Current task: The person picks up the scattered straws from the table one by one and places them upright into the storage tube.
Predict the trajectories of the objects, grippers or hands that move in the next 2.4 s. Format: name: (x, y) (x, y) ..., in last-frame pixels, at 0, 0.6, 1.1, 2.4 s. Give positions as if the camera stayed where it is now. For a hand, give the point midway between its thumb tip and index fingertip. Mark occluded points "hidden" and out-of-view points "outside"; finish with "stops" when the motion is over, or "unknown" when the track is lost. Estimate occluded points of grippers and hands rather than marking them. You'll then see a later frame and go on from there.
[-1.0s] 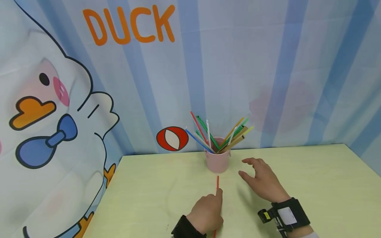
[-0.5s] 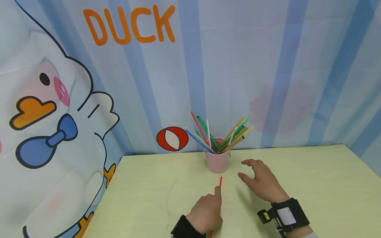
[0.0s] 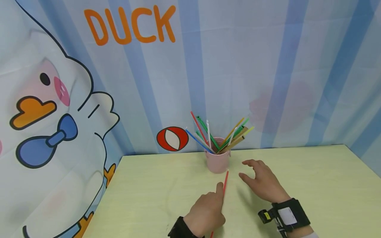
red plastic straw: (220, 209) (221, 194) (193, 157) hidden
left hand: (219, 195) (218, 182) (196, 159) unknown

